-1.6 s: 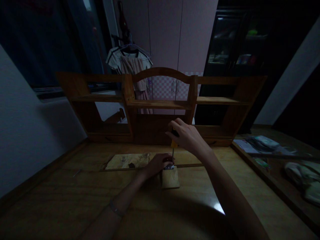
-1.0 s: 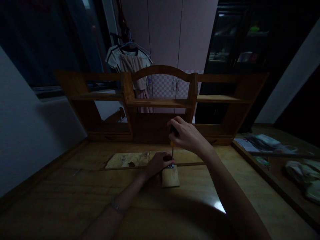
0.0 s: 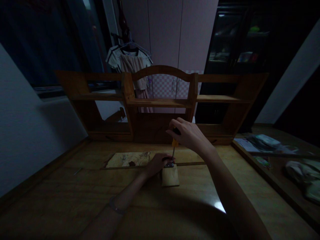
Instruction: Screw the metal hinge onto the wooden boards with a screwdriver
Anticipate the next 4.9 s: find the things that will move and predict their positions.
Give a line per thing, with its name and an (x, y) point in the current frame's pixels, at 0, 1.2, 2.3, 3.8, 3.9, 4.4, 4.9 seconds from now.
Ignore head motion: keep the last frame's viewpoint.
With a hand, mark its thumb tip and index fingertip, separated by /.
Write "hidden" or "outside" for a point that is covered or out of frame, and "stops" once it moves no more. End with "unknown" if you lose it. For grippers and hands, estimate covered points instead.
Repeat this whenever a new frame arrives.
left hand: (171, 161)/(175, 159) (173, 161)/(173, 159) (167, 152)/(169, 152) (171, 162)/(174, 159) stops
right hand: (170, 131)/(172, 128) (173, 131)/(168, 123) (172, 133)/(167, 123) (172, 133)/(167, 115) (171, 132)/(167, 118) (170, 131)/(169, 123) (170, 130)/(170, 124)

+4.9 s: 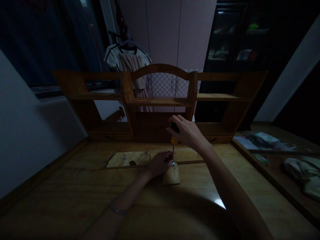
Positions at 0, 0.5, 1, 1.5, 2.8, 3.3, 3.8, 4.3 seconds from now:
yellow and black screwdriver: (174, 139) (175, 140) (175, 139) (175, 140) (187, 124) (194, 123) (192, 124) (179, 139)
left hand: (172, 161)/(173, 159) (172, 161)/(172, 159) (172, 160)/(172, 159) (173, 160)/(172, 159) (142, 144)/(145, 144) unknown
right hand: (170, 129)/(170, 123) (172, 129)/(171, 124) (174, 132)/(169, 121) (172, 132)/(169, 122) (189, 112)/(190, 98) (195, 110)/(197, 96) (193, 110)/(195, 96) (177, 129)/(180, 120)

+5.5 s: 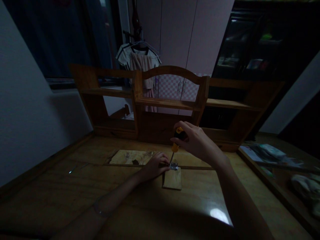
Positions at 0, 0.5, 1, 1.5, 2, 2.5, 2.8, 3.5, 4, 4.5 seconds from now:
right hand: (174, 139)/(175, 131) (172, 139)/(174, 131) (174, 139)/(170, 127) (174, 134)/(174, 129) (173, 135)/(174, 130) (171, 139)/(173, 135) (176, 144)/(173, 136) (174, 138)/(176, 138) (173, 140)/(173, 136) (172, 141)/(169, 135)

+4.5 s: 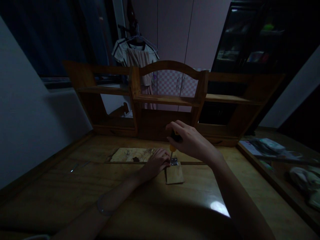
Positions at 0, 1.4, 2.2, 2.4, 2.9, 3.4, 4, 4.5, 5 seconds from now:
right hand: (171, 138)/(167, 132) (172, 135)/(167, 119) (172, 137)/(165, 127) (171, 140)/(165, 128) (172, 139)/(167, 130) (171, 140)/(166, 130) (171, 139)/(165, 129) (171, 136)/(167, 131) (174, 137)/(168, 128)

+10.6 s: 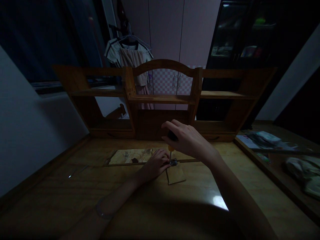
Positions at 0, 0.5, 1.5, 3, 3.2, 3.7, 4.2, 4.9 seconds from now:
yellow and black screwdriver: (171, 147) (172, 140) (190, 133) (179, 142) stops
small square wooden board: (176, 174) (176, 174) (180, 179) (175, 177) stops
right hand: (167, 137)/(164, 129) (172, 131)/(165, 118) (191, 118)/(188, 105) (179, 133)/(176, 126) (178, 133)/(175, 126) (178, 134)/(175, 127) (178, 134)/(176, 128) (176, 132)/(177, 126)

